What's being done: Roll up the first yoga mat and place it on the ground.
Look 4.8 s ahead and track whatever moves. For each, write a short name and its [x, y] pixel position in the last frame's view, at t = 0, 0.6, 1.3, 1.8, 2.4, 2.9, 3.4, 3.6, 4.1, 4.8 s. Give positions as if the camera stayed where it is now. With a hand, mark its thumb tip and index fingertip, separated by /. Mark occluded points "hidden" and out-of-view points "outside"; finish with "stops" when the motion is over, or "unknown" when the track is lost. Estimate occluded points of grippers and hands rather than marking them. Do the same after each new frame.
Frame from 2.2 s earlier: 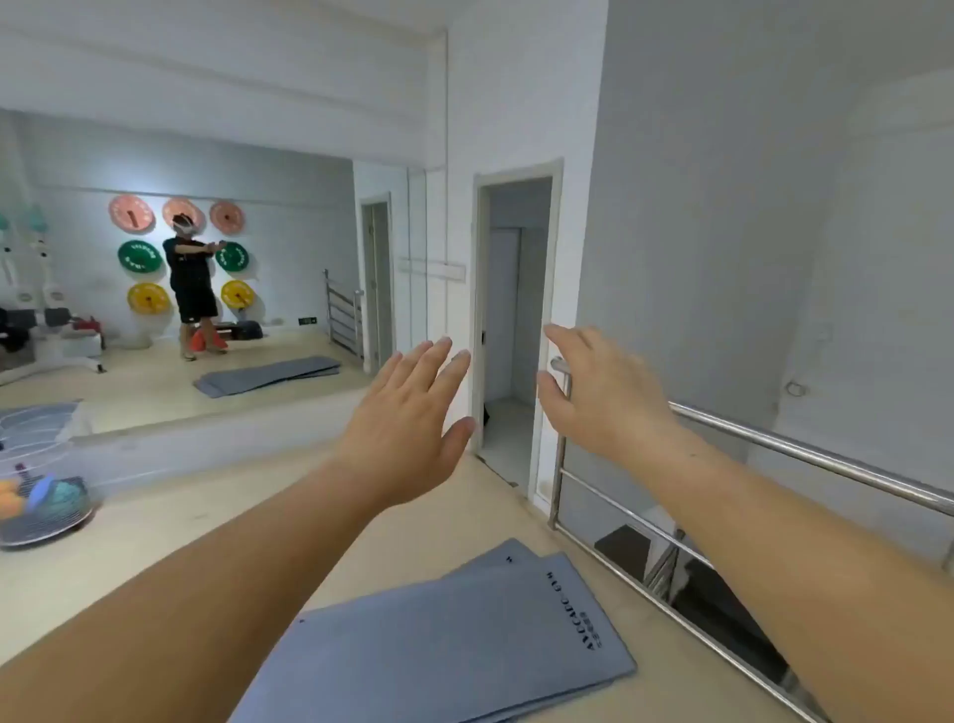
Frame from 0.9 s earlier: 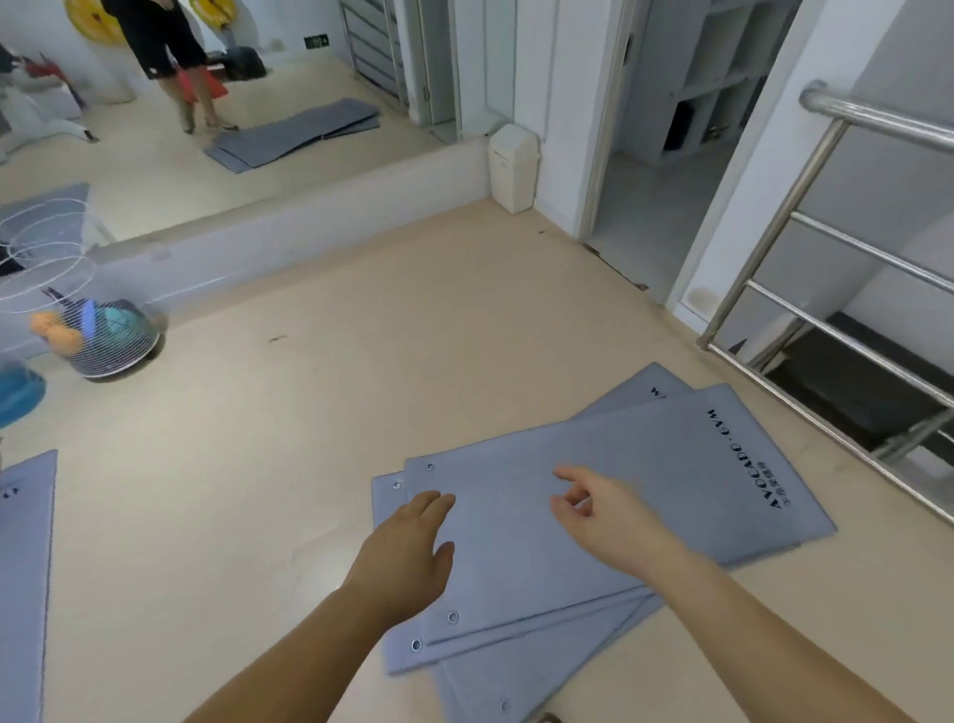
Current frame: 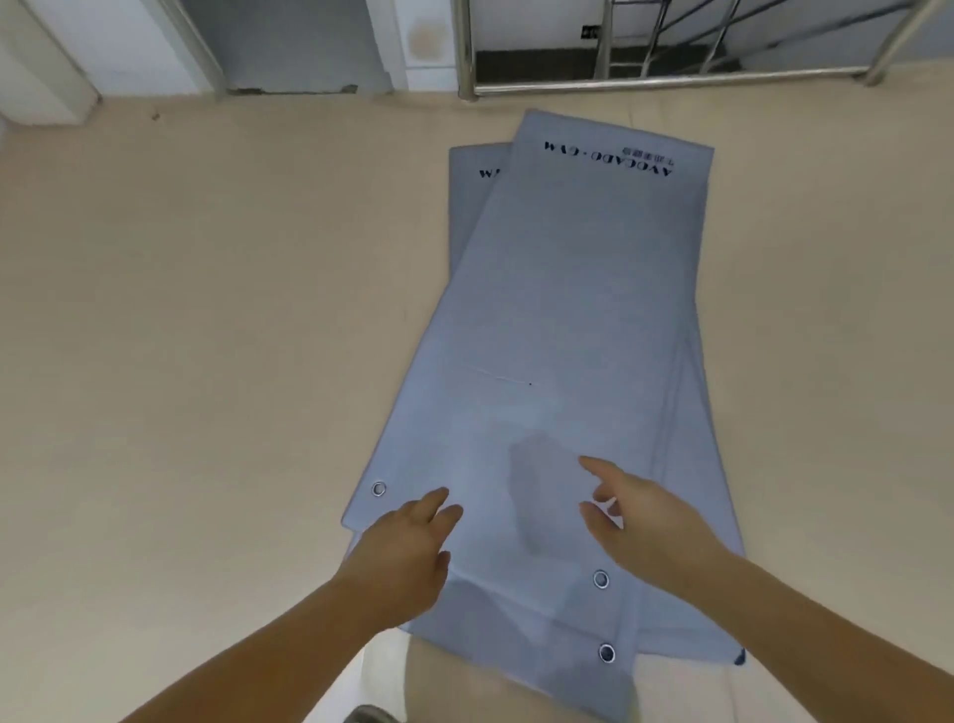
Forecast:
blue-gray yoga mat with black underside: [559, 343] [559, 343] [542, 384] [570, 352] [555, 421] [564, 396] [563, 397] [566, 403] [553, 457] [560, 433]
left hand: [447, 545]/[460, 498] [461, 564]/[474, 527] [504, 589]/[501, 564] [524, 516]/[560, 505] [520, 618]/[522, 614] [530, 513]/[534, 482] [519, 574]/[535, 504] [516, 575]/[535, 509] [510, 617]/[527, 563] [504, 569]/[519, 499]
right hand: [584, 504]/[579, 457] [538, 574]/[534, 549] [596, 613]/[595, 606] [620, 555]/[603, 523] [576, 624]/[576, 621] [567, 596]/[561, 512] [566, 585]/[566, 508] [578, 586]/[576, 510] [587, 639]/[564, 577] [560, 577]/[563, 507]

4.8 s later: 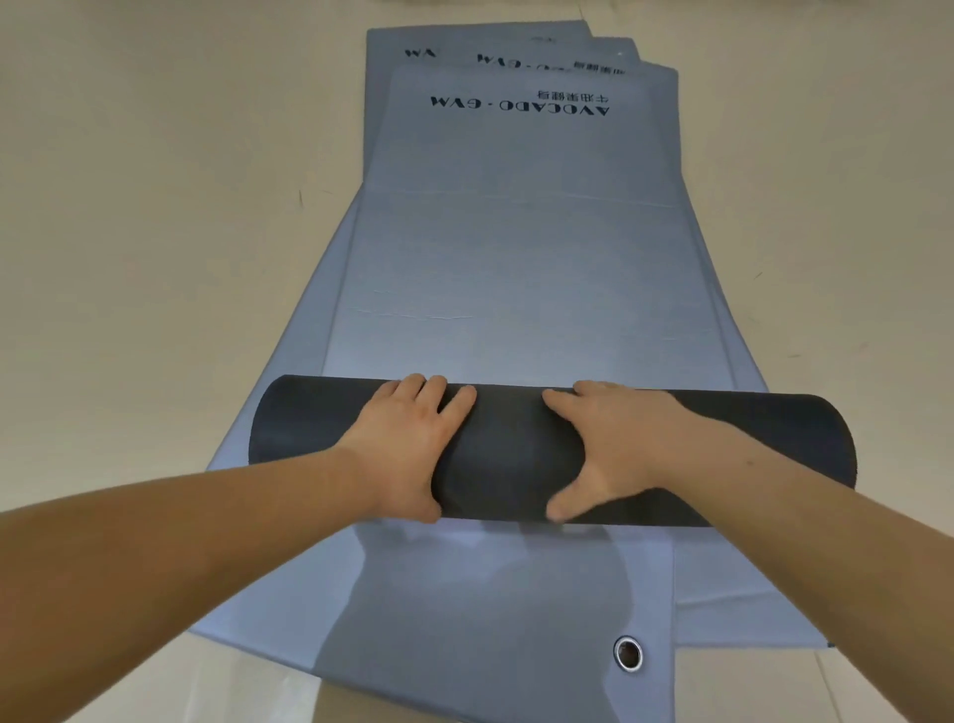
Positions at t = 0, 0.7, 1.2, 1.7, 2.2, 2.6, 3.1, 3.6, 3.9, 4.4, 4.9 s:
blue-gray yoga mat with black underside: [525, 358] [521, 380] [519, 361] [519, 366] [525, 340] [524, 326] [526, 315] [534, 383] [532, 411] [522, 369] [514, 370]
left hand: [446, 509]/[469, 388] [455, 497]/[465, 400] [438, 520]/[468, 408] [460, 499]/[497, 417] [468, 434]/[473, 364] [457, 446]/[463, 325] [436, 443]/[453, 326] [455, 517]/[474, 433] [446, 502]/[474, 423] [454, 528]/[444, 380] [447, 482]/[432, 399]
right hand: [552, 504]/[545, 394] [587, 525]/[547, 432] [562, 504]/[539, 380] [592, 493]/[556, 394] [540, 403]/[538, 320] [532, 462]/[533, 318] [538, 450]/[539, 320] [611, 501]/[555, 373] [591, 523]/[539, 390] [522, 400]/[527, 313] [528, 482]/[507, 326]

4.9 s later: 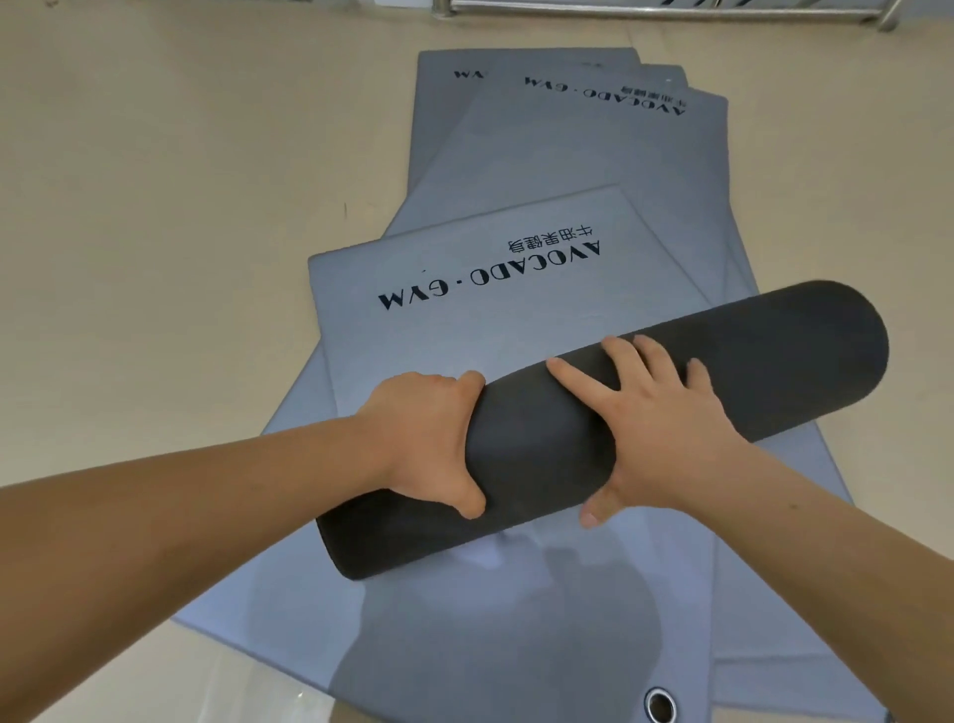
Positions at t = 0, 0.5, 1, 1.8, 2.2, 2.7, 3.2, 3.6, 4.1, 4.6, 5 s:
blue-gray yoga mat with black underside: [559, 395] [535, 384] [523, 360] [538, 361] [511, 339] [481, 311] [472, 317] [467, 324] [393, 339] [300, 332] [297, 325]
left hand: [483, 508]/[471, 418] [480, 538]/[469, 399] [447, 479]/[431, 359] [469, 496]/[456, 418] [400, 429]/[382, 356] [375, 462]/[348, 385] [426, 502]/[366, 425] [411, 508]/[368, 426] [340, 511]/[319, 430] [205, 446]/[223, 387] [205, 464]/[223, 417]
right hand: [568, 515]/[553, 348] [523, 421]/[504, 343] [504, 460]/[481, 329] [518, 431]/[517, 350] [458, 359]/[468, 321] [430, 368]/[442, 320] [428, 407]/[459, 350] [427, 423]/[477, 353] [357, 461]/[406, 368] [317, 364]/[317, 315] [293, 357]/[332, 312]

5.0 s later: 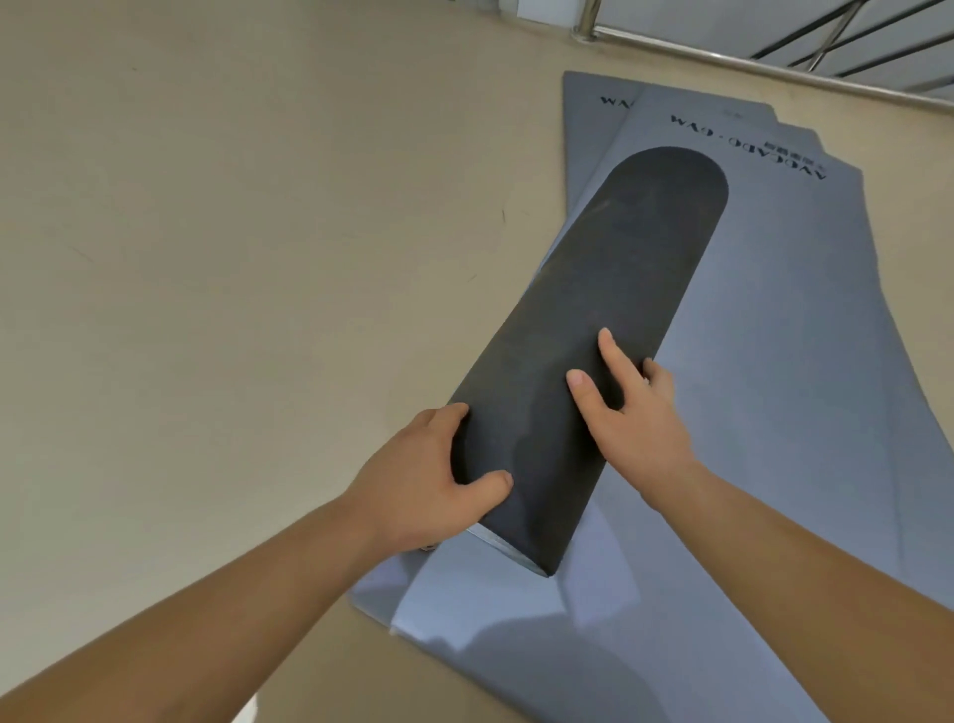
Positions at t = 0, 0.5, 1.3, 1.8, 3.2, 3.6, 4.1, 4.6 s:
blue-gray yoga mat with black underside: [589, 343] [489, 309] [124, 349] outside outside outside outside outside
left hand: [504, 472]/[477, 419] [431, 426]/[376, 367] [221, 492]/[166, 492] outside outside outside outside outside

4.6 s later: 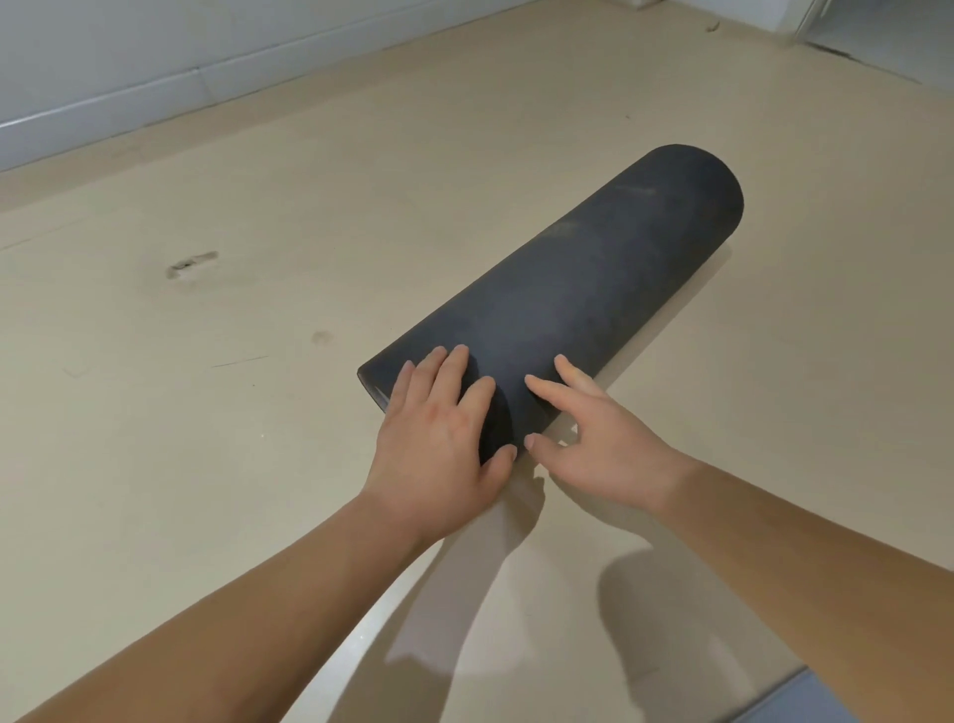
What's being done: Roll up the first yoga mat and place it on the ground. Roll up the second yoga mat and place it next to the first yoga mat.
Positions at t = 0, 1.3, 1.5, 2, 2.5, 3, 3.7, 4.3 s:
blue-gray yoga mat with black underside: [559, 298] outside stops
blue-gray yoga mat with black underside: [790, 704] [790, 704] [790, 704] [790, 704] outside hidden hidden outside
left hand: [509, 453]/[478, 395] outside outside outside outside outside outside outside
right hand: [527, 437]/[523, 372] outside outside outside outside outside outside outside

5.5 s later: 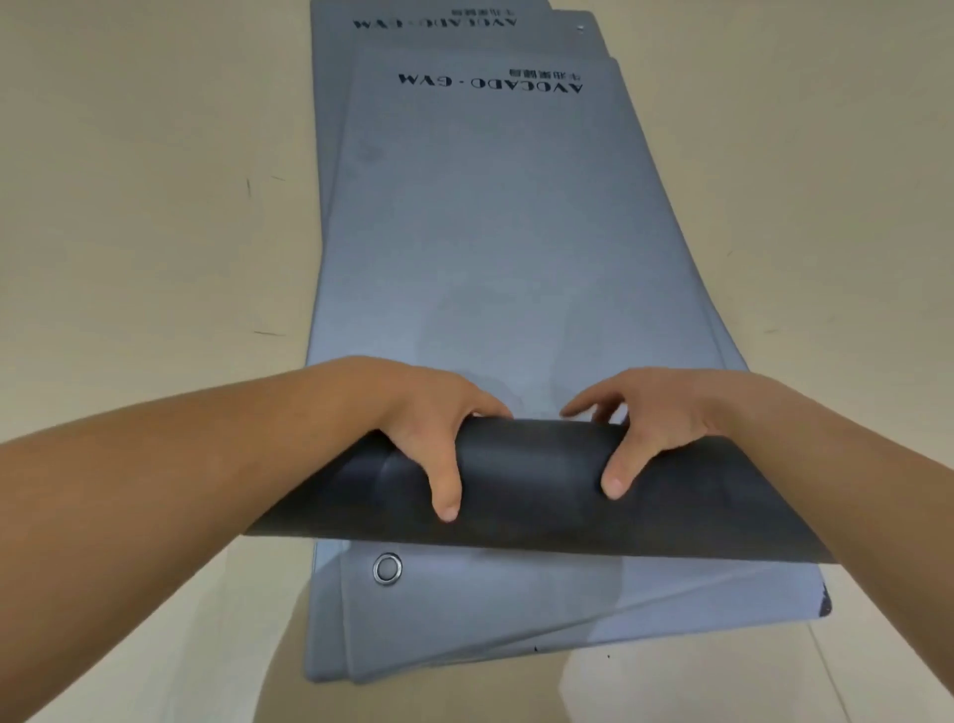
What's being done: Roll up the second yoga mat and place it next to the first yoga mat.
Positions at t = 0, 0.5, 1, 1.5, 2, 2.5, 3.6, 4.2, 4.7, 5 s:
blue-gray yoga mat with black underside: [507, 335] [512, 309] [511, 306] [514, 378] [501, 348] [500, 321] [466, 318] [473, 363] [462, 363] [432, 349]
left hand: [448, 519]/[510, 442] [460, 403]/[450, 358] [402, 454]/[444, 337] [427, 522]/[485, 448] [432, 419]/[435, 373] [417, 453]/[421, 344] [399, 494]/[374, 353] [453, 474]/[425, 415] [488, 532]/[415, 401] [406, 484]/[369, 395]
right hand: [607, 504]/[561, 423] [548, 489]/[540, 350] [530, 476]/[514, 333] [624, 523]/[553, 395] [538, 470]/[511, 335] [516, 443]/[514, 311] [471, 295]/[491, 291] [506, 361]/[514, 285] [420, 340]/[435, 310] [443, 335]/[451, 308]

